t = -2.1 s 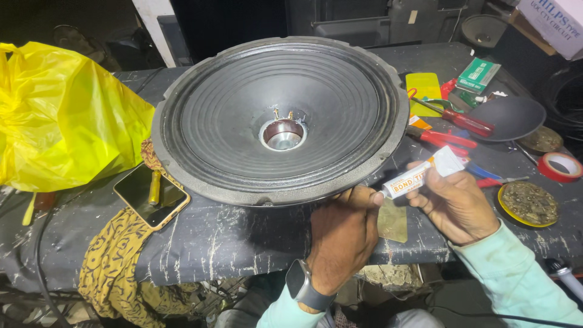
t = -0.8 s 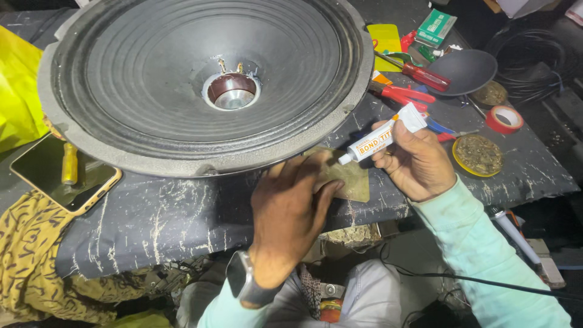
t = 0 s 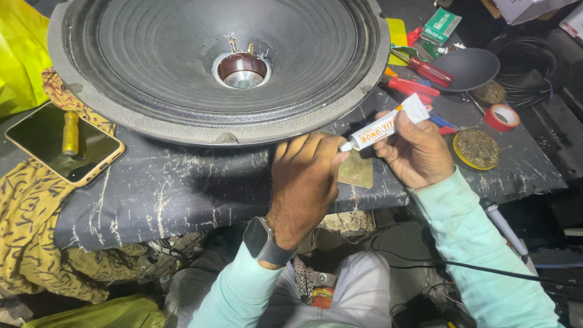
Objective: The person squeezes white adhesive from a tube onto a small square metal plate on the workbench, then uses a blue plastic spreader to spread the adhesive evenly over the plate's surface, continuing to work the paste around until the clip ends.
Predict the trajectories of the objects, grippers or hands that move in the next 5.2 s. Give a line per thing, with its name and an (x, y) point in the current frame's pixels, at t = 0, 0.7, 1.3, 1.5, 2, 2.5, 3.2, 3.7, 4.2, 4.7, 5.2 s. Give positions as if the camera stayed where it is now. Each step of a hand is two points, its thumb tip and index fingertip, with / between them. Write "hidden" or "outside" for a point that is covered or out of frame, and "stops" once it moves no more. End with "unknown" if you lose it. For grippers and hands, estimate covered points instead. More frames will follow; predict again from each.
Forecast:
white Bond Tite adhesive tube: (385, 126) (386, 123) (380, 122) (381, 120) (376, 123) (373, 124) (384, 114) (381, 118) (376, 121) (367, 130) (415, 115)
small white tube cap: (346, 147) (327, 156) (330, 158) (329, 158) (326, 158) (327, 159) (326, 158) (327, 157) (326, 157) (326, 157) (328, 151)
left hand: (346, 155)/(343, 144) (324, 165)/(327, 153) (330, 163)/(328, 153) (329, 163)/(327, 153) (326, 164)/(325, 154) (324, 167)/(326, 155) (325, 167)/(326, 153) (326, 164)/(325, 153) (325, 164)/(324, 150) (326, 165)/(325, 151) (326, 155)/(324, 147)
right hand: (407, 115)/(383, 118) (399, 113)/(384, 113) (391, 112)/(381, 109) (390, 109)/(381, 107) (382, 115)/(376, 107) (373, 117)/(366, 108) (393, 107)/(383, 103) (387, 110)/(378, 104) (380, 115)/(374, 111) (363, 127)/(359, 117) (439, 104)/(425, 98)

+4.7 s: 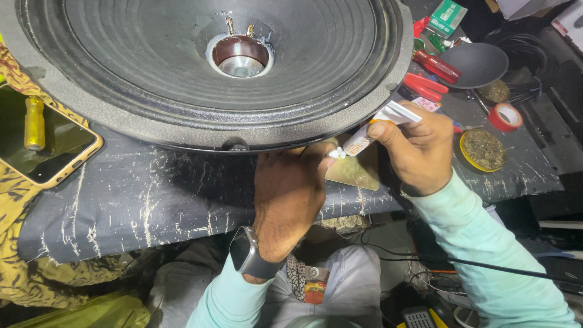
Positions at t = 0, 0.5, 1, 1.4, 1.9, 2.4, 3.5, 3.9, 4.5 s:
white Bond Tite adhesive tube: (377, 127) (427, 112) (395, 127) (407, 137) (403, 138) (407, 148) (417, 158) (410, 168) (398, 89)
small white tube cap: (333, 154) (327, 144) (328, 139) (328, 137) (329, 126) (334, 141) (337, 145) (341, 151) hidden
left hand: (333, 162)/(333, 147) (337, 153)/(333, 144) (344, 143)/(342, 139) (344, 147)/(344, 135) (362, 151)/(356, 119) (372, 148)/(369, 135) (377, 154)/(376, 142) (375, 163)/(387, 146) (322, 181)/(329, 168)
right hand: (373, 123)/(369, 111) (454, 101)/(438, 94) (414, 122)/(401, 113) (412, 142)/(409, 126) (410, 142)/(402, 131) (415, 149)/(406, 138) (399, 176)/(410, 141) (399, 183)/(404, 157) (388, 104)/(400, 80)

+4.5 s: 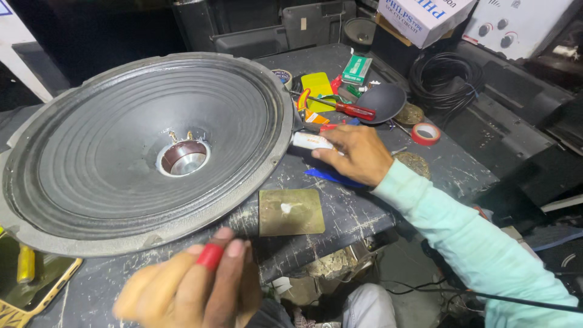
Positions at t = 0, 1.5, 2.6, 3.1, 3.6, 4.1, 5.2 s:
white Bond Tite adhesive tube: (316, 143) (338, 103) stops
orange adhesive tube: (316, 118) (350, 77) (335, 194) (329, 168) (322, 163) (307, 168) (305, 169)
small yellow tube cap: hidden hidden (294, 221) (272, 205) (270, 208) (267, 211) (264, 213)
left hand: (243, 243)/(238, 234) (229, 248)/(194, 242) (304, 232)/(283, 209) (276, 211)/(265, 197) (254, 195)/(260, 203) (263, 223)/(267, 205) (265, 220)/(261, 208)
right hand: (315, 156)/(321, 134) (355, 72)/(360, 68) (341, 189)/(336, 182) (337, 157)/(337, 157) (328, 162)/(322, 150) (313, 162)/(310, 159) (311, 163)/(309, 155)

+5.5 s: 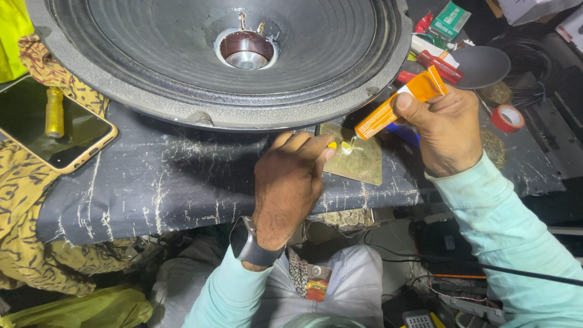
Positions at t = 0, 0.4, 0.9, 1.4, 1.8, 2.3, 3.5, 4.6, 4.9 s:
orange adhesive tube: (399, 105) (396, 112) (391, 123) (422, 120) (416, 107) (398, 127) (428, 152) (414, 205) (497, 134)
small yellow tube cap: (332, 145) (332, 145) (330, 143) (348, 140) (363, 140) (372, 126) (388, 142) (378, 213) (442, 123)
left hand: (331, 153)/(332, 138) (330, 151)/(330, 138) (326, 150)/(329, 138) (347, 148)/(345, 133) (364, 149)/(360, 133) (372, 132)/(370, 116) (387, 158)/(393, 128) (368, 222)/(375, 201) (362, 206)/(357, 166)
right hand: (401, 101)/(397, 93) (399, 111)/(394, 106) (393, 126)/(389, 121) (440, 119)/(424, 106) (435, 121)/(418, 111) (423, 132)/(410, 123) (424, 161)/(438, 140) (418, 218)/(423, 192) (511, 135)/(517, 128)

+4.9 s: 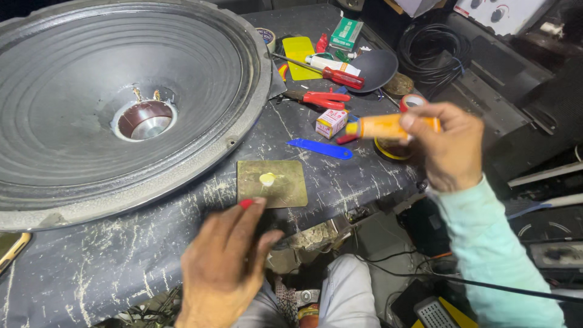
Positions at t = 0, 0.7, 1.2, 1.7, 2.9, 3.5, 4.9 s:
orange adhesive tube: (396, 126) (377, 103) stops
blue plastic spreader: (321, 149) (310, 145) (330, 193) (352, 267) (345, 223) (351, 207) (351, 207)
left hand: (281, 233)/(260, 199) (230, 204)/(217, 179) (308, 229)/(294, 206) (338, 258)/(326, 261) (347, 228)/(354, 223) (354, 216)/(364, 208) (352, 217)/(361, 210)
right hand: (408, 124)/(411, 116) (322, 151)/(324, 139) (349, 203)/(341, 192) (371, 268)/(363, 260) (372, 147)/(370, 137) (361, 198)/(363, 190) (372, 187)/(372, 181)

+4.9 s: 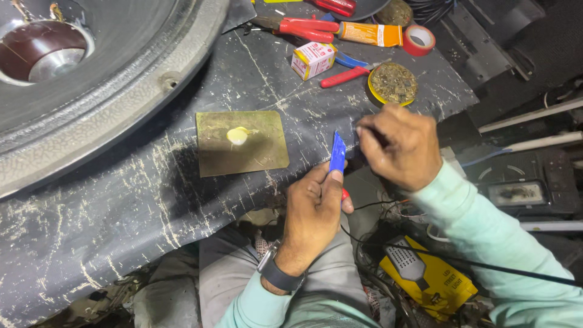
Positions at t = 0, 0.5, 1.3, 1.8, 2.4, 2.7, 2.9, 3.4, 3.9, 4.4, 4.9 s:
left hand: (338, 174)/(348, 165) (339, 174)/(348, 165) (337, 174)/(343, 165) (335, 178)/(340, 160) (335, 172)/(339, 173) (337, 168)/(342, 170) (336, 169)/(342, 170) (337, 169)/(343, 169) (338, 169)/(342, 167) stops
right hand: (362, 138)/(363, 131) (354, 150)/(356, 142) (360, 143)/(359, 136) (368, 145)/(368, 139) (364, 158)/(367, 149) (356, 147)/(358, 140) (359, 135)/(361, 128) (352, 136)/(357, 132) (351, 143)/(355, 138) (354, 150)/(358, 144) (352, 148)/(356, 143)

